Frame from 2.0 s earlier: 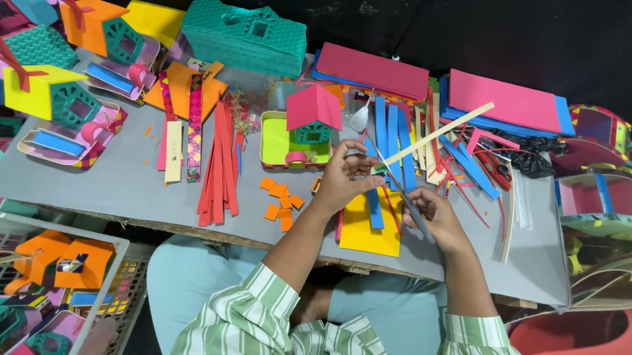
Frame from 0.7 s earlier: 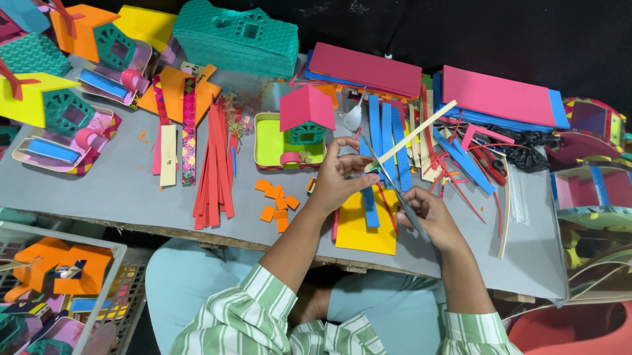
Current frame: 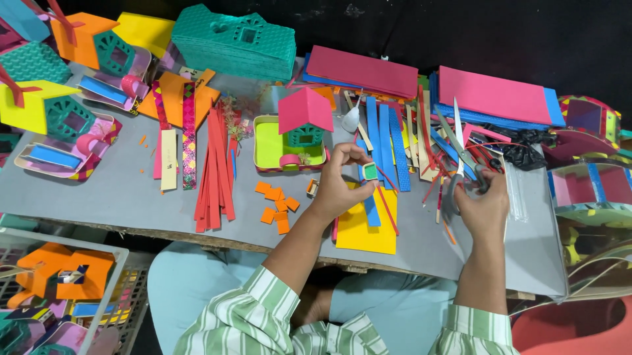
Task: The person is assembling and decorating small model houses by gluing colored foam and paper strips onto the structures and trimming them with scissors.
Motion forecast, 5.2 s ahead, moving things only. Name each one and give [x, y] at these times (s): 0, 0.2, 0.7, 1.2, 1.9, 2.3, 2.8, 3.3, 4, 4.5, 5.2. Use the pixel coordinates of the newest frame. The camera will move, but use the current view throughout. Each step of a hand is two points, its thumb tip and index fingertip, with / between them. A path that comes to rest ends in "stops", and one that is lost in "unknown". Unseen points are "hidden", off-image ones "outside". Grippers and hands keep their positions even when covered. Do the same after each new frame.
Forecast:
grey and red scissors: [462, 161] [465, 167] [481, 167] stops
tiny green box with cream rim: [369, 172] [370, 172] [375, 174] [385, 161] [389, 159] stops
thin red foam strip: [384, 201] [384, 201] [384, 201] [384, 201] [384, 201] [382, 200] [376, 192] [441, 170] hidden hidden hidden
tiny orange basket with loop handle: [312, 187] [312, 187] [312, 187] [312, 187] hidden hidden hidden hidden [318, 194] [351, 184] [380, 161]
wide pink foam strip: [335, 227] [335, 227] [335, 227] [335, 227] [335, 227] [335, 227] [335, 227] [335, 227] [335, 227] [380, 179] [413, 145]
left hand: [377, 182]/[362, 154] [375, 183]/[366, 155] [376, 186]/[371, 157] [377, 170]/[359, 136] [365, 171]/[365, 165] [363, 166]/[363, 164] [355, 156]/[353, 148] [311, 150]/[309, 138] [273, 158]/[277, 146] [350, 202]/[345, 166] [378, 177]/[374, 152]
right hand: [454, 185]/[480, 172] [459, 192]/[496, 184] [396, 176]/[396, 166] [394, 159]/[396, 157] [403, 156]/[401, 153] [396, 207]/[399, 212] [381, 203]/[387, 204] [448, 160]/[458, 154] [332, 196]/[332, 190] [361, 179]/[360, 172] [397, 153]/[404, 144]

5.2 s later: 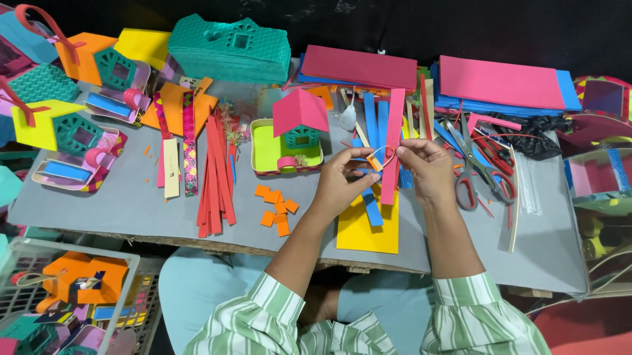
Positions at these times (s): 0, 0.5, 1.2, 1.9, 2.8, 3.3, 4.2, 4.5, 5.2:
thin red foam strip: hidden [413, 130] [428, 148] [434, 157] [423, 150] [416, 155] [410, 168] stops
tiny orange basket with loop handle: [378, 160] [365, 158] [372, 167] [369, 162] [370, 161] [368, 160] [363, 163] stops
wide pink foam strip: [392, 146] [380, 171] stops
left hand: [378, 176]/[373, 151] [366, 169]/[363, 145] [373, 179]/[368, 155] [370, 176]/[362, 153] [370, 175]/[362, 152] [367, 167]/[360, 151] [364, 176]/[359, 153] [368, 179]/[362, 156] [370, 179]/[364, 156]
right hand: [397, 150]/[404, 141] [416, 143]/[425, 137] [427, 146]/[434, 141] [414, 159]/[424, 153] [421, 144]/[428, 134] [423, 146]/[438, 141] [410, 168]/[417, 151] stops

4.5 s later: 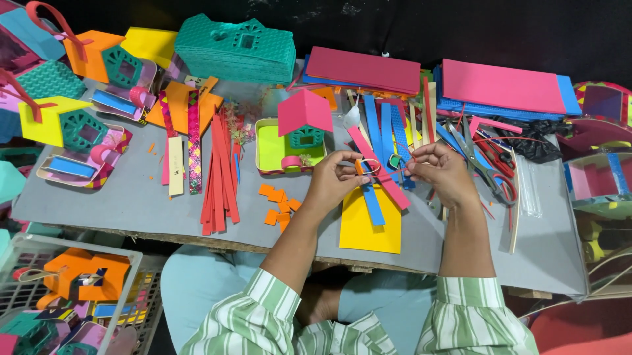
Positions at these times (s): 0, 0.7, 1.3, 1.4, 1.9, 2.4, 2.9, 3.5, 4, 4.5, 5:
thin red foam strip: [407, 169] [408, 170] [416, 162] [415, 162] [414, 158] [414, 158] [416, 153] [418, 154] [422, 157] [411, 157] [398, 169]
short thin cream strip: hidden hidden hidden hidden hidden hidden hidden hidden [181, 79] [353, 157] [392, 172]
bunch of red foam strips: [219, 175] [219, 175] [219, 175] [219, 175] [219, 175] [222, 170] [220, 168] [231, 180] stops
left hand: [368, 180]/[362, 157] [370, 180]/[363, 158] [368, 178]/[362, 164] [368, 175]/[362, 166] [262, 151]/[242, 127] [231, 166]/[221, 143] [253, 161]/[238, 140] [209, 107]/[208, 107] [184, 83]/[186, 78] [349, 170]/[351, 150] [382, 184]/[384, 160]
right hand: [409, 168]/[415, 153] [412, 168]/[415, 155] [416, 155]/[418, 147] [415, 154]/[417, 148] [415, 153]/[418, 147] [415, 152]/[419, 146] [415, 150]/[419, 146] [416, 153]/[419, 148] [422, 151]/[424, 145] [412, 159]/[419, 143] [398, 167]/[404, 152]

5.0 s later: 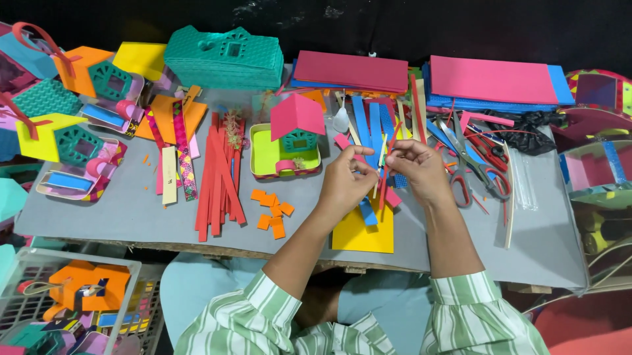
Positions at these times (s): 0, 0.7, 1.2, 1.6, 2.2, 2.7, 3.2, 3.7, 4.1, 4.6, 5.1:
grey and red scissors: [466, 161] [466, 161] [466, 161] [466, 161] [466, 161] [466, 161] [466, 161] [466, 161] [463, 164] [455, 156] [449, 155]
thin red foam strip: [388, 163] [386, 164] [388, 159] [390, 156] [393, 154] [391, 152] [384, 145] [385, 145] [384, 146] [383, 144] [386, 141]
left hand: [371, 178]/[372, 154] [379, 181]/[375, 156] [381, 182]/[379, 155] [381, 184]/[380, 156] [381, 185]/[382, 159] [383, 188]/[379, 168] [377, 184]/[375, 171] [381, 188]/[376, 175] [379, 185]/[374, 172] [375, 182]/[370, 169] [377, 175]/[375, 166]
right hand: [388, 161]/[394, 145] [387, 160]/[395, 151] [390, 156]/[400, 147] [392, 154]/[402, 145] [392, 154]/[401, 145] [412, 142]/[417, 136] [468, 141]/[469, 139] [492, 177]/[496, 169] [490, 181]/[499, 178] [495, 181]/[468, 160] [431, 178]/[442, 162]

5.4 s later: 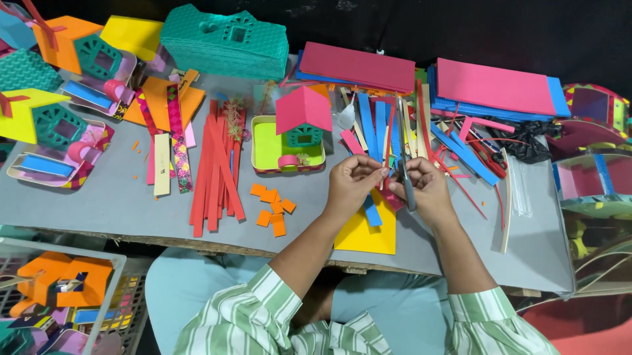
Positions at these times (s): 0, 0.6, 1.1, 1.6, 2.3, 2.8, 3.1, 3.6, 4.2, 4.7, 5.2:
grey and red scissors: [405, 168] [398, 166] [398, 165] [395, 165] [439, 192] [438, 191] [440, 191] [440, 190] [440, 189] [461, 159] [475, 161]
thin red foam strip: [388, 141] [393, 148] [392, 147] [391, 147] [388, 141] [397, 151] [400, 153] [400, 155] [389, 167] [385, 159] [377, 154]
left hand: [384, 171]/[381, 166] [387, 173]/[382, 167] [385, 170]/[378, 164] [383, 171]/[377, 160] [374, 173]/[371, 159] [373, 183]/[374, 169] [374, 186]/[375, 172] [374, 186]/[375, 173] [374, 186]/[375, 173] [372, 181]/[373, 168] [367, 173]/[367, 160]
right hand: [390, 187]/[402, 169] [383, 186]/[397, 171] [387, 187]/[399, 173] [384, 188]/[397, 172] [443, 211]/[445, 194] [441, 208]/[444, 193] [443, 210]/[448, 196] [442, 211]/[447, 196] [441, 210]/[449, 201] [463, 177]/[490, 163] [441, 153]/[445, 150]

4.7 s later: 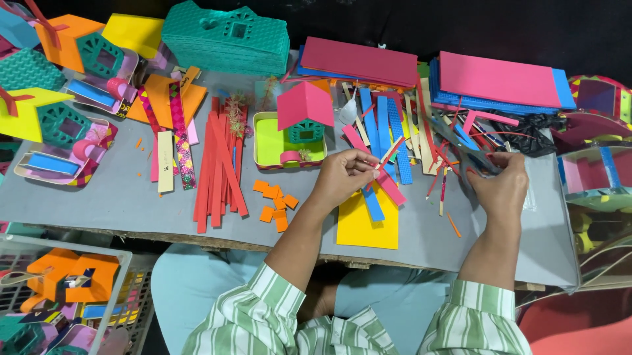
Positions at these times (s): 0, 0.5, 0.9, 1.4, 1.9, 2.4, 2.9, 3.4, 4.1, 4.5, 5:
grey and red scissors: [466, 153] [480, 154] [480, 154] [480, 154] [480, 154] [480, 154] [480, 154] [480, 154] hidden hidden hidden
tiny green box with cream rim: [392, 156] [392, 156] [392, 156] [392, 156] [392, 156] [389, 144] [353, 137] [356, 141] [377, 153] stops
thin red foam strip: [389, 154] [381, 149] [400, 137] [372, 157] [433, 129] [430, 132] [404, 145] hidden hidden hidden hidden
short thin cream strip: [386, 157] [378, 153] [359, 156] [337, 168] hidden hidden hidden hidden hidden hidden hidden
small white glue bottle: [348, 111] [348, 111] [348, 111] [348, 111] [348, 111] [348, 111] [348, 111] [349, 110] [448, 132] [458, 138] [447, 146]
left hand: [376, 177]/[377, 163] [371, 169]/[371, 155] [354, 171]/[354, 159] [332, 180]/[331, 174] [367, 160]/[367, 153] [383, 154]/[390, 133] [356, 148]/[349, 127] [361, 152]/[354, 131] [381, 164]/[378, 142] [374, 161]/[377, 144] [373, 158]/[378, 144]
right hand: [469, 173]/[496, 159] [446, 149]/[450, 145] [391, 146]/[392, 148] [372, 168]/[369, 165] [431, 132]/[429, 131] [426, 137]/[427, 129] [392, 147]/[400, 141] [348, 124]/[355, 106] [445, 137]/[450, 121] [462, 139]/[456, 129] [450, 147]/[444, 136]

